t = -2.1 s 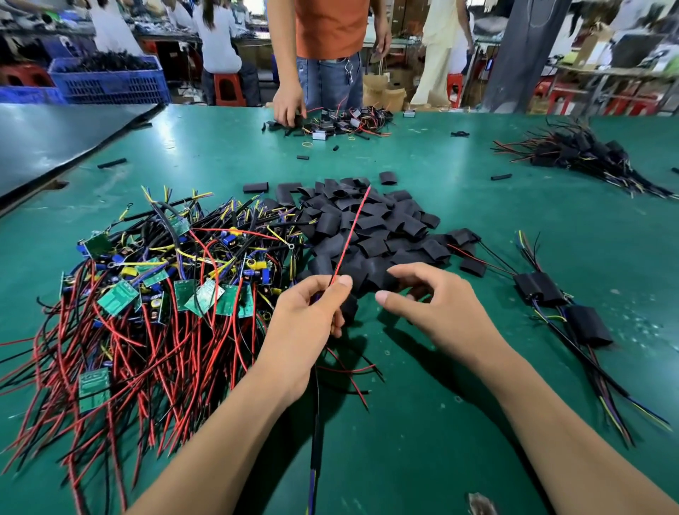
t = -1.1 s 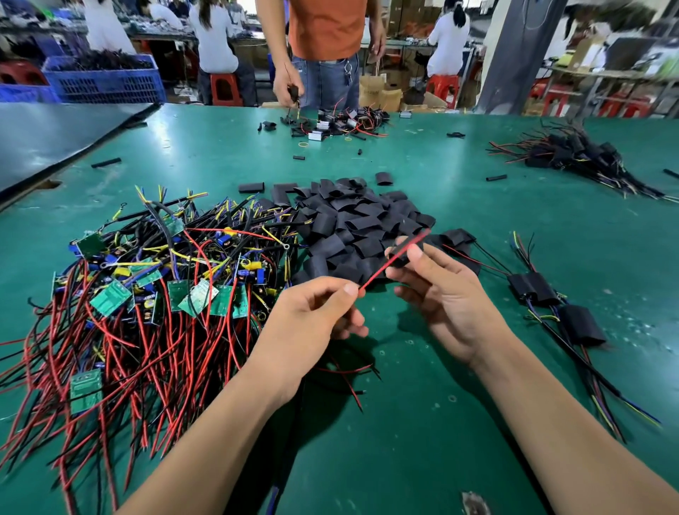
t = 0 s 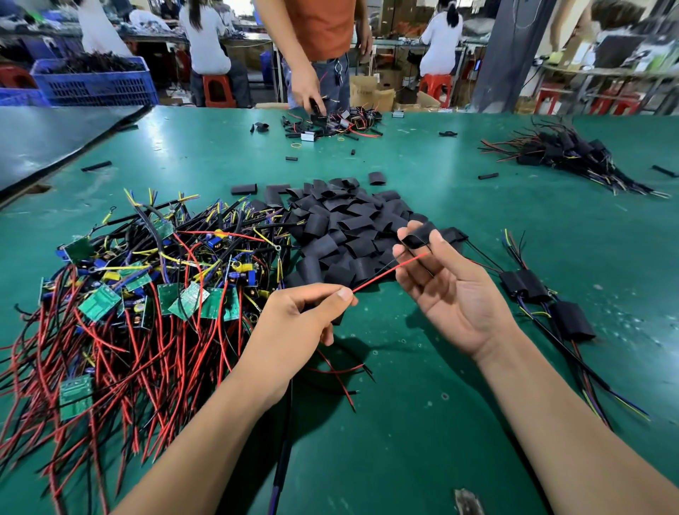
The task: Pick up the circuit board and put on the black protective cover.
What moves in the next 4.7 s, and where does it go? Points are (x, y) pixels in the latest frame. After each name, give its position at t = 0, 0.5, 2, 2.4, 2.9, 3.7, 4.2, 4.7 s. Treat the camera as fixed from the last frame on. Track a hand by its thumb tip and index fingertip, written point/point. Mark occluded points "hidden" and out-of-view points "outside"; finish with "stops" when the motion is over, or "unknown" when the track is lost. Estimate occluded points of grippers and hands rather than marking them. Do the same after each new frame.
circuit board with wires: (324, 310) (319, 308) (353, 283) (352, 280) (354, 280) (360, 290) (357, 287) (351, 283)
black protective sleeve: (419, 236) (420, 235) (377, 263) (373, 262) (372, 263) (367, 280) (362, 277) (353, 277)
right hand: (429, 236)/(409, 230) (431, 233)/(404, 222) (380, 266)/(372, 255) (378, 267)/(367, 253) (377, 269)/(363, 255) (377, 257)/(349, 263) (364, 264)/(348, 256) (356, 271)/(341, 255)

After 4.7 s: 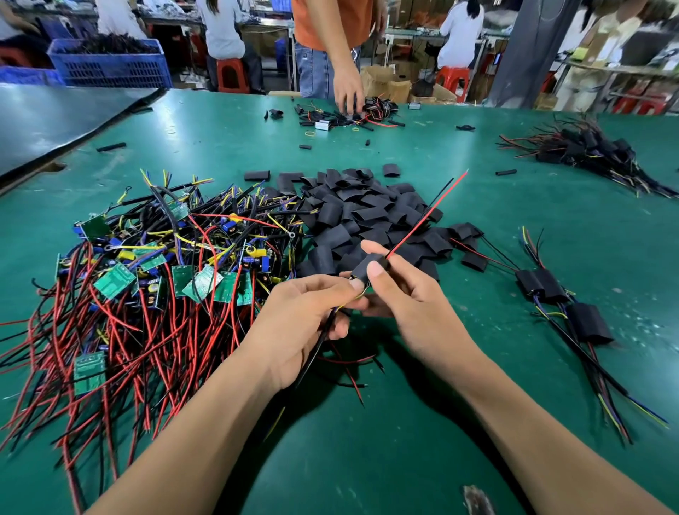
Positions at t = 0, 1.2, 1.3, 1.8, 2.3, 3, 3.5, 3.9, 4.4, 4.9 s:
circuit board with wires: (366, 273) (372, 276) (374, 276) (368, 286) (369, 288) (368, 281) (383, 279) (379, 277) stops
black protective sleeve: (368, 268) (374, 271) (376, 272) (369, 283) (370, 285) (370, 279) (385, 277) (381, 275) (375, 275) (376, 275)
left hand: (363, 286)/(362, 293) (363, 287)/(364, 293) (365, 287)/(367, 295) (364, 296)/(359, 306) (362, 294)/(364, 305) (359, 286)/(362, 299) (363, 301)/(368, 306) (359, 296)/(367, 304) (360, 287)/(369, 297) (364, 289)/(372, 302)
right hand: (371, 261)/(356, 244) (385, 260)/(363, 260) (385, 259)/(364, 260) (374, 272)/(359, 273) (374, 274)/(364, 275) (381, 267)/(366, 267) (391, 267)/(378, 265) (383, 268)/(376, 264) (379, 267)/(369, 263) (376, 271)/(368, 266)

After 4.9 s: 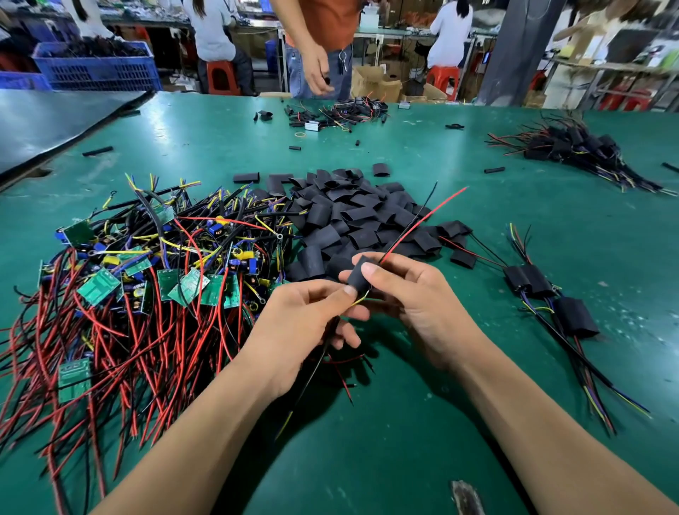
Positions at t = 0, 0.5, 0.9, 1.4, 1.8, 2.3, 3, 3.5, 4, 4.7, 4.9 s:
circuit board with wires: (361, 277) (359, 286) (373, 271) (389, 272) (396, 267) (453, 237) (492, 282) stops
black protective sleeve: (362, 275) (360, 283) (374, 269) (391, 265) (395, 259) (451, 232) (492, 280) stops
circuit board with wires: hidden hidden hidden hidden hidden hidden hidden hidden hidden (296, 289) (315, 264)
left hand: (352, 289)/(361, 302) (349, 288)/(355, 303) (349, 282)/(354, 296) (370, 302)/(367, 298) (397, 325)/(392, 317) (377, 310)/(384, 313) (363, 302)/(371, 307) (340, 302)/(328, 302) (327, 306)/(314, 315) (350, 287)/(331, 315) (340, 276)/(322, 316)
right hand: (364, 270)/(356, 266) (357, 277)/(350, 274) (377, 256)/(379, 266) (377, 245)/(366, 267) (393, 230)/(379, 273) (451, 228)/(448, 216) (439, 274)/(438, 266) (397, 271)/(400, 261) (327, 313)/(323, 301) (356, 285)/(351, 283) (374, 260)/(370, 258)

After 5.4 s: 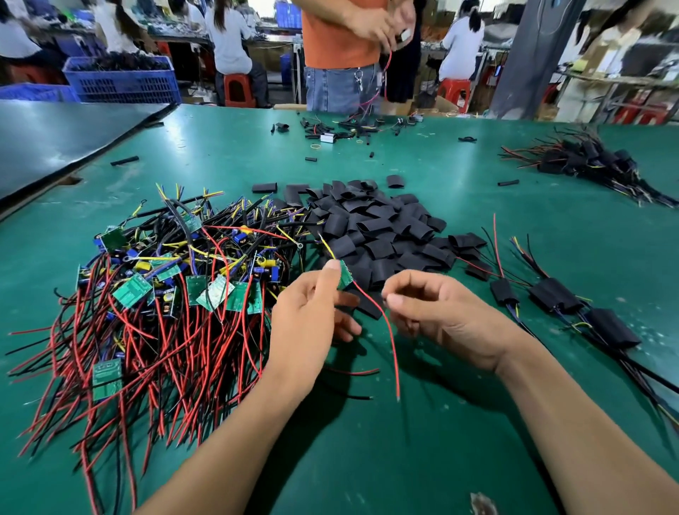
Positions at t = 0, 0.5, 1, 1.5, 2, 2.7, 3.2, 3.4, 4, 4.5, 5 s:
circuit board with wires: (342, 275) (375, 292) (385, 301) (401, 312) (382, 284) (349, 301) (343, 328) (342, 324) (330, 331) (341, 329) (351, 333)
black protective sleeve: hidden hidden hidden hidden hidden (433, 281) (430, 278) (440, 270) (373, 293) (385, 283) (428, 252)
left hand: (334, 265)/(343, 288) (374, 289)/(376, 291) (380, 293)/(382, 298) (397, 313)/(396, 312) (373, 302)/(374, 283) (351, 283)/(364, 282) (365, 287)/(375, 307) (358, 280)/(368, 301) (365, 292)/(363, 286) (365, 282)/(372, 280) (366, 288)/(384, 302)
right hand: (383, 308)/(385, 300) (397, 263)/(384, 282) (420, 250)/(395, 258) (404, 249)/(394, 276) (394, 294)/(382, 287) (438, 260)/(433, 260) (414, 277)/(414, 271) (427, 259)/(426, 258) (368, 305)/(372, 293) (381, 293)/(382, 258) (429, 251)/(430, 242)

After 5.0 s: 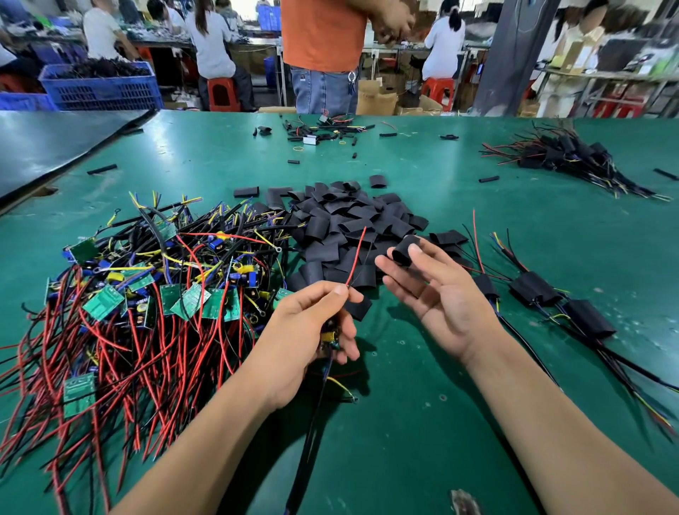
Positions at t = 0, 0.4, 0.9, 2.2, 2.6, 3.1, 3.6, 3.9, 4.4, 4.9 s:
circuit board with wires: (330, 336) (331, 344) (325, 345) (334, 336) (365, 303) (360, 294) (357, 295) (354, 296) (355, 294) (359, 289)
black protective sleeve: (405, 251) (407, 246) (407, 245) (371, 273) (402, 255) (373, 271) (371, 274) (364, 280) (362, 282) (364, 275)
left hand: (344, 290)/(362, 303) (353, 297)/(367, 312) (348, 295)/(356, 316) (352, 291)/(365, 305) (357, 307)/(365, 311) (348, 299)/(357, 301) (346, 299)/(360, 305) (343, 297)/(353, 303) (342, 292)/(348, 297) (353, 300)/(351, 297)
right hand: (406, 250)/(407, 241) (411, 250)/(416, 247) (412, 248)/(415, 243) (370, 281)/(376, 263) (400, 258)/(408, 246) (374, 278)/(371, 267) (372, 276)/(368, 271) (373, 277)/(366, 277) (368, 280)/(351, 278) (372, 267)/(355, 258)

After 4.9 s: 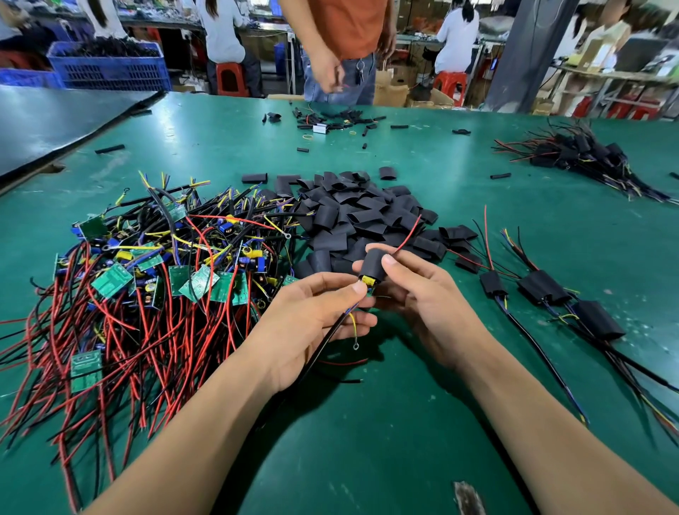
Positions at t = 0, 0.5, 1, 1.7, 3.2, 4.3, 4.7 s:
left hand: (363, 290)/(360, 287) (360, 289)/(358, 285) (367, 300)/(361, 296) (350, 280)/(364, 288) (343, 279)/(353, 291) (351, 274)/(364, 281) (353, 282)/(359, 288)
right hand: (383, 258)/(366, 248) (378, 262)/(369, 248) (374, 264)/(378, 266) (380, 259)/(377, 243) (374, 269)/(378, 262) (362, 276)/(367, 266) (372, 262)/(371, 262)

